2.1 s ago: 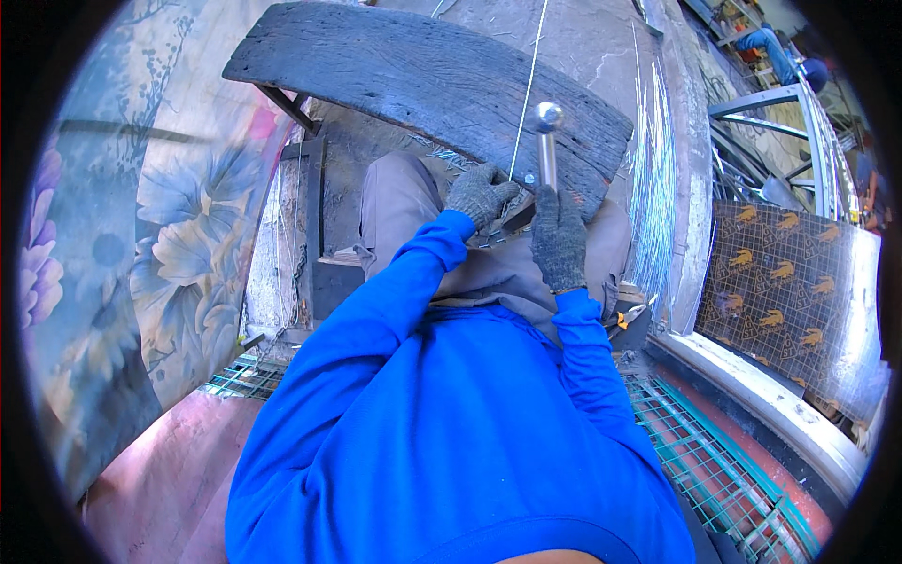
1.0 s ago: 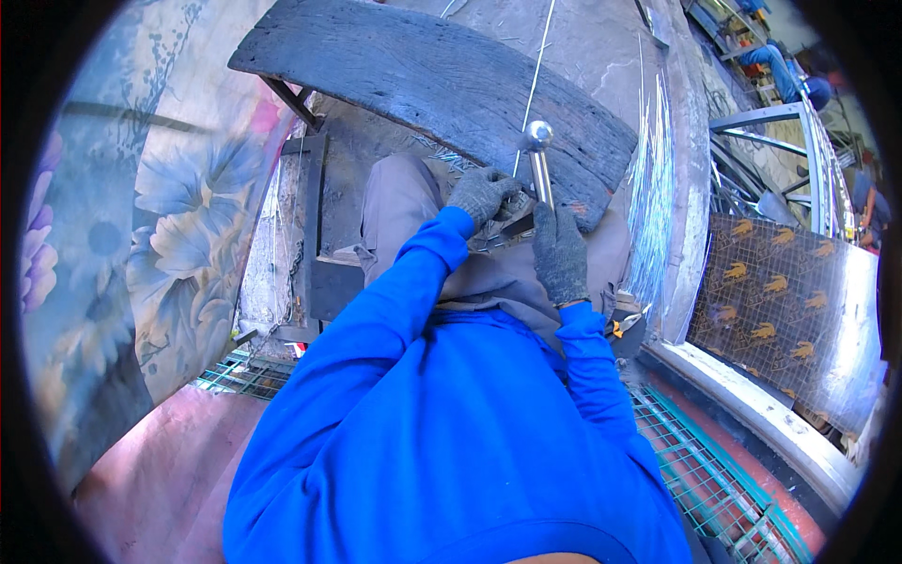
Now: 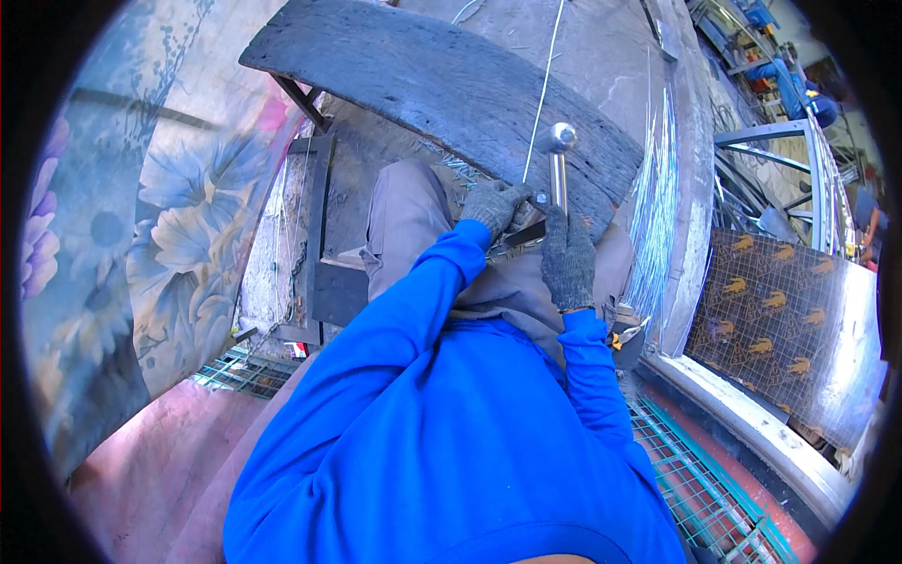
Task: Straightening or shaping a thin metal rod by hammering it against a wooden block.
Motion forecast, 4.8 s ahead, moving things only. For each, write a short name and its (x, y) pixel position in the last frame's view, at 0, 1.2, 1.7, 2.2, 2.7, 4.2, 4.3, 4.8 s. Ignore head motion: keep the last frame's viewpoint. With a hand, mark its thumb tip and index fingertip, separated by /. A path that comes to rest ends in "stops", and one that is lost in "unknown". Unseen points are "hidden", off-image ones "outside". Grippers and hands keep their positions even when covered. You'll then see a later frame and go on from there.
steel hammer: (558, 171) (545, 145) (568, 174) (540, 152) (556, 175) (553, 178) (554, 180) (577, 181)
long thin metal rod: (545, 80) (553, 66) (550, 108) (553, 87) (543, 104) (569, 117) (571, 120) (564, 112)
left hand: (526, 194)/(517, 202) (525, 195)/(520, 204) (512, 246)/(505, 261) (506, 253)/(498, 262) (497, 276)/(491, 263) (455, 250)/(461, 239) (462, 249)/(467, 238) (455, 239)/(463, 226)
right hand: (544, 228)/(554, 216) (548, 189)/(558, 188) (552, 221)/(561, 220) (539, 201)/(545, 203) (545, 219)/(553, 220) (546, 214)/(549, 214) (549, 214)/(550, 216) (577, 219)/(589, 218)

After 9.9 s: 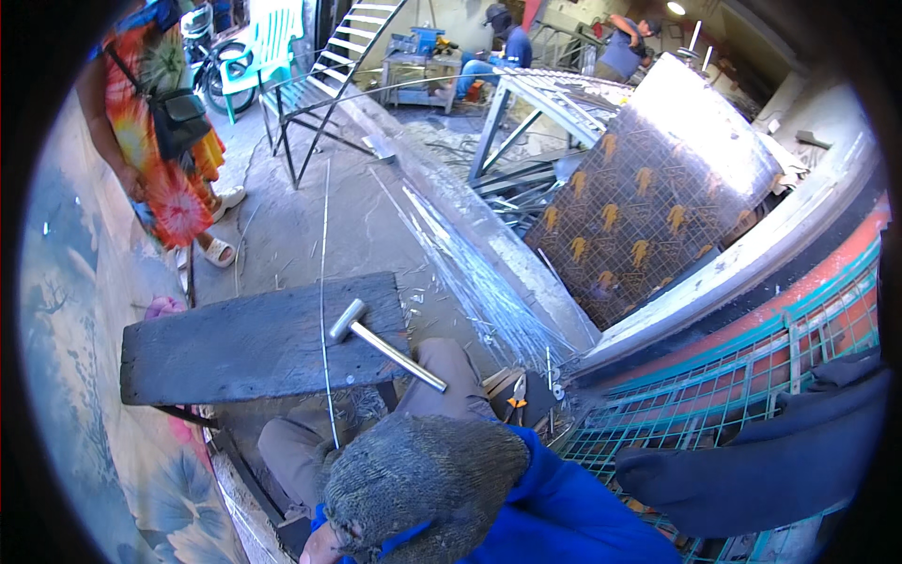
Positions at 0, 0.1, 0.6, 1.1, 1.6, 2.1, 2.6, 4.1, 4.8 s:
steel hammer: (381, 347) (381, 347) (366, 337) (374, 332) (371, 335) (388, 337) (372, 344) (340, 359) (341, 358)
long thin metal rod: (323, 313) (319, 313) (321, 315) (327, 314) (321, 308) (335, 302) (329, 307) (330, 354) (330, 357)
left hand: (343, 451)/(342, 439) (343, 452)/(343, 440) (341, 464)/(343, 454) (343, 444)/(343, 437) (339, 441)/(340, 429) (335, 425)/(337, 419) (310, 452)/(316, 448) (330, 462)/(330, 455) (332, 469)/(334, 462)

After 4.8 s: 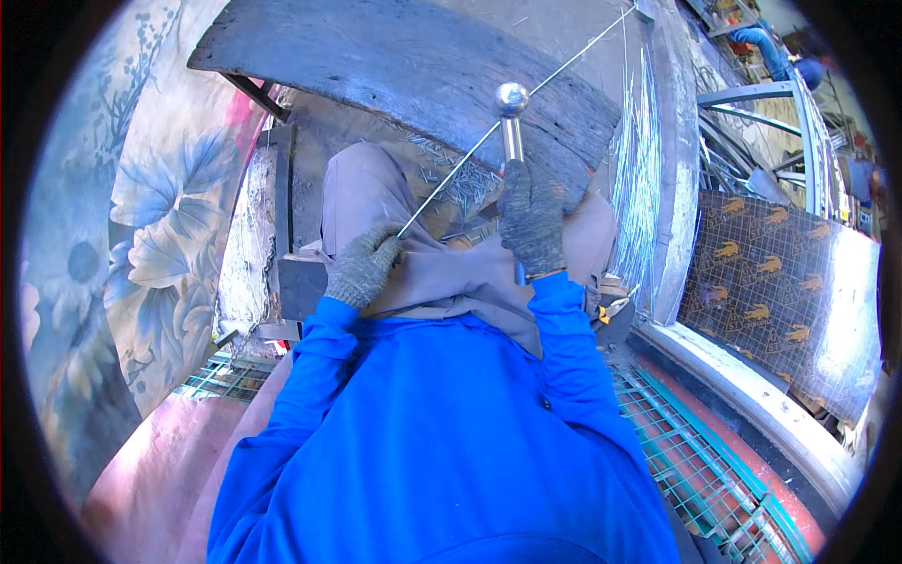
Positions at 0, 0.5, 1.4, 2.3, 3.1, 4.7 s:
steel hammer: (513, 141) (532, 152) (507, 153) (519, 146) (550, 162) (544, 143)
long thin metal rod: (493, 128) (498, 125) (491, 135) (491, 141) (492, 141) (476, 167)
left hand: (398, 242)/(403, 234) (394, 249)/(398, 241) (397, 250)/(404, 231) (385, 271)/(386, 260) (387, 273)/(393, 267) (350, 299)/(351, 288)
right hand: (510, 177)/(513, 172) (521, 208)/(523, 184) (513, 202)/(517, 176) (520, 184)/(529, 175) (539, 200)/(555, 182) (533, 197)/(544, 159)

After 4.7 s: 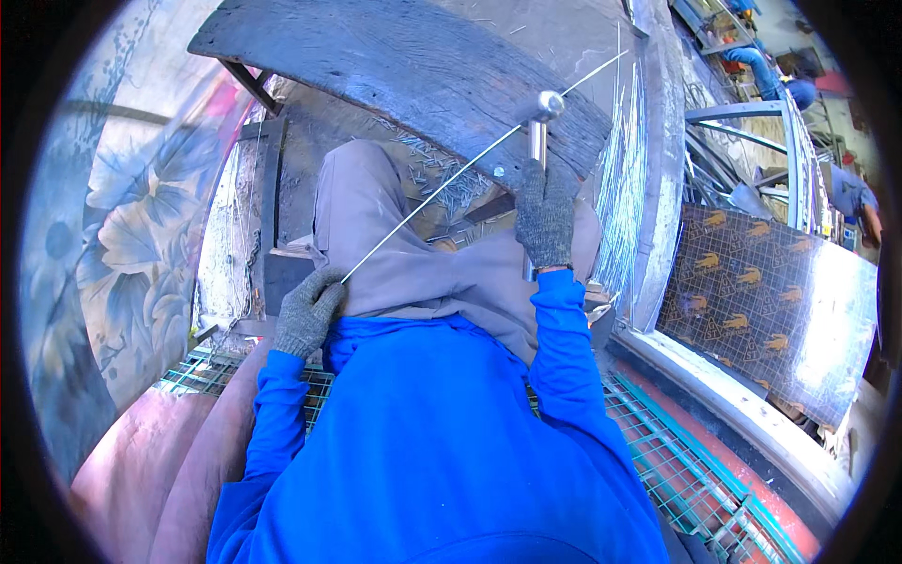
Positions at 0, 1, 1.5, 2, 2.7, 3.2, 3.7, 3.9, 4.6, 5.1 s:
steel hammer: (537, 144) (517, 143) (549, 159) (542, 161) (547, 164) (526, 163) (519, 175) (521, 181) (533, 143) (546, 169)
long thin metal rod: (469, 164) (455, 165) (451, 162) (501, 116) (495, 153) (495, 140) (490, 138) (494, 138) (486, 153) (461, 153)
left hand: (337, 289)/(338, 278) (317, 302)/(321, 295) (299, 310)/(299, 299) (395, 208)/(392, 176) (418, 227)/(423, 211) (424, 207)/(426, 197) (418, 208)/(420, 201) (419, 211)/(425, 208) (414, 226)/(416, 218) (375, 245)/(377, 241)
right hand: (523, 195)/(536, 160) (516, 194)/(517, 166) (542, 182)/(563, 161) (531, 194)/(545, 190) (542, 192)/(556, 178) (513, 199)/(521, 190) (498, 211)/(514, 196) (513, 205)/(518, 208) (529, 167)/(535, 169) (528, 205)/(538, 189)

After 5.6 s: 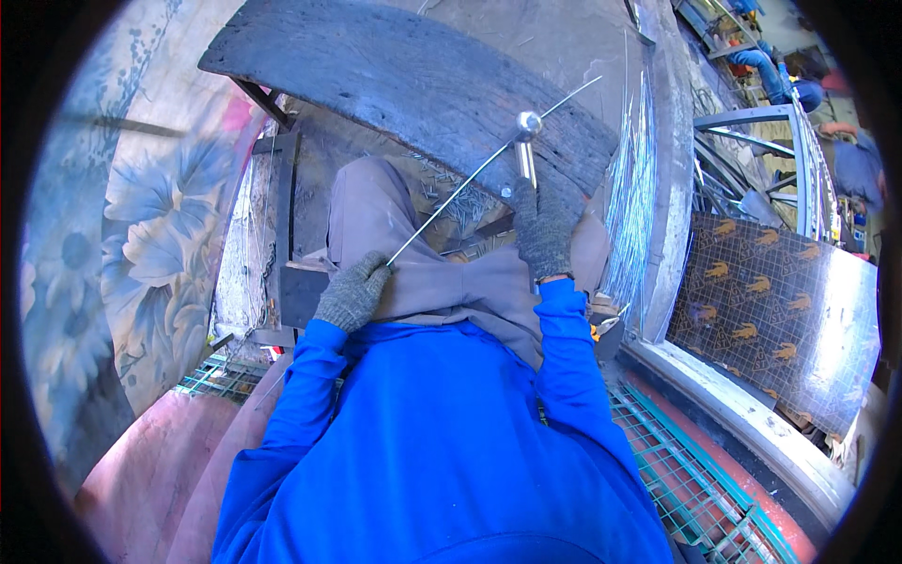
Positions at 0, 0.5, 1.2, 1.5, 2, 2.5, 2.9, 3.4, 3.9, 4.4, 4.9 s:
steel hammer: (526, 159) (561, 187) (558, 166) (568, 192) (564, 184) (554, 174) (568, 191) (536, 166) (570, 197) stops
long thin metal rod: (469, 179) (463, 195) (459, 198) (471, 194) (464, 194) (465, 194) (466, 194) (459, 199) (456, 198) (455, 195) (453, 188)
left hand: (387, 269)/(383, 263) (362, 299)/(364, 288) (360, 300)/(369, 290) (397, 257)/(395, 256) (402, 244)/(398, 238) unknown
right hand: (521, 191)/(525, 193) (544, 228)/(552, 207) (545, 216)/(552, 188) (553, 238)/(558, 207) (551, 217)/(558, 206) (549, 206)/(564, 190) (552, 231)/(559, 208) (535, 219)/(538, 188) (554, 222)/(566, 213) (549, 225)/(564, 211) (548, 229)/(563, 212)

